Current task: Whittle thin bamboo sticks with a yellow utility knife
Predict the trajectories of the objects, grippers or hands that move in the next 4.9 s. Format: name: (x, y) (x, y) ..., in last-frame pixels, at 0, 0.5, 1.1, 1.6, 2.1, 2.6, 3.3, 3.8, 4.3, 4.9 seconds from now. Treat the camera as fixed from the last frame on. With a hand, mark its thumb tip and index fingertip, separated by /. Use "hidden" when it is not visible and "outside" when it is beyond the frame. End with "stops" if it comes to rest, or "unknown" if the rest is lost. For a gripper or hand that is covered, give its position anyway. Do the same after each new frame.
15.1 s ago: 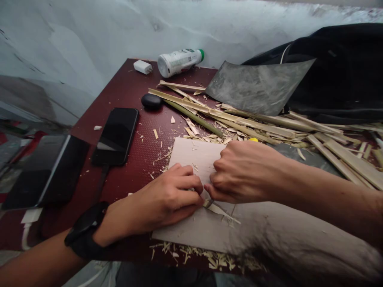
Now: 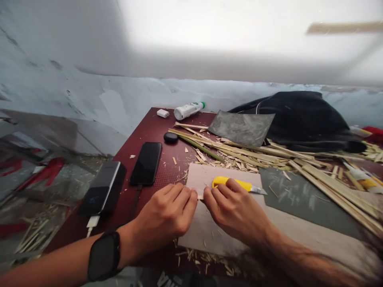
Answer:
thin whittled bamboo stick: (201, 198) (199, 199) (198, 195) (201, 244) (199, 193) (199, 199) (199, 202) (200, 201) (204, 204) (199, 198)
right hand: (209, 199)/(210, 199) (210, 203)/(211, 209) (212, 197)/(210, 197) (206, 233)/(212, 233) (208, 189)/(201, 181) (207, 194)/(201, 183) (206, 197)/(202, 194) (207, 209)/(209, 205) (209, 204)/(210, 205) (210, 199)/(202, 199)

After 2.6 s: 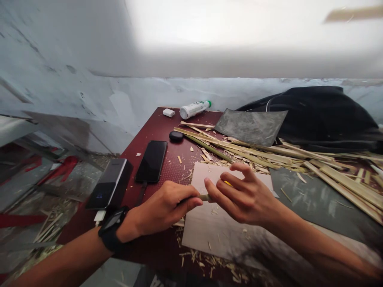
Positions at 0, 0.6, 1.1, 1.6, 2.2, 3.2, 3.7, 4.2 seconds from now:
thin whittled bamboo stick: (205, 198) (205, 201) (205, 201) (209, 204) (204, 197) (206, 204) (214, 201) (211, 180)
left hand: (199, 203)/(196, 205) (197, 202)/(195, 207) (196, 202)/(200, 195) (205, 208)/(205, 215) unknown
right hand: (213, 193)/(206, 182) (212, 196)/(208, 193) (213, 209)/(214, 205) (215, 204)/(216, 205) (216, 199)/(207, 198) (211, 207)/(209, 208) (216, 206)/(217, 200) (226, 186)/(222, 186)

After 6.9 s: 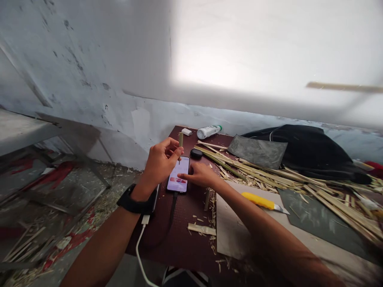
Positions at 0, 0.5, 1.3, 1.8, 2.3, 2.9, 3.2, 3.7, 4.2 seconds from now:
yellow utility knife: (263, 203) (263, 203) (270, 208) (278, 166) (287, 187) (272, 182) (275, 186) (272, 188) (290, 172)
thin whittled bamboo stick: (181, 143) (166, 133) (240, 184) (237, 193) (245, 196) (246, 187) (252, 189) (254, 184) (257, 186)
left hand: (183, 148)/(181, 150) (170, 139)/(167, 139) (249, 187)/(238, 183) (246, 196)/(234, 186) (253, 192)/(244, 193) (254, 186)/(245, 187) (260, 186)/(253, 188) (257, 181)/(249, 186) (260, 186)/(248, 190)
right hand: (179, 176)/(187, 171) (146, 209)/(158, 203) (255, 204)/(258, 211) (262, 183)/(276, 156) (269, 189)/(272, 196) (262, 190)/(259, 183) (263, 194)/(258, 186) (257, 195)/(259, 193) (279, 173)/(278, 177)

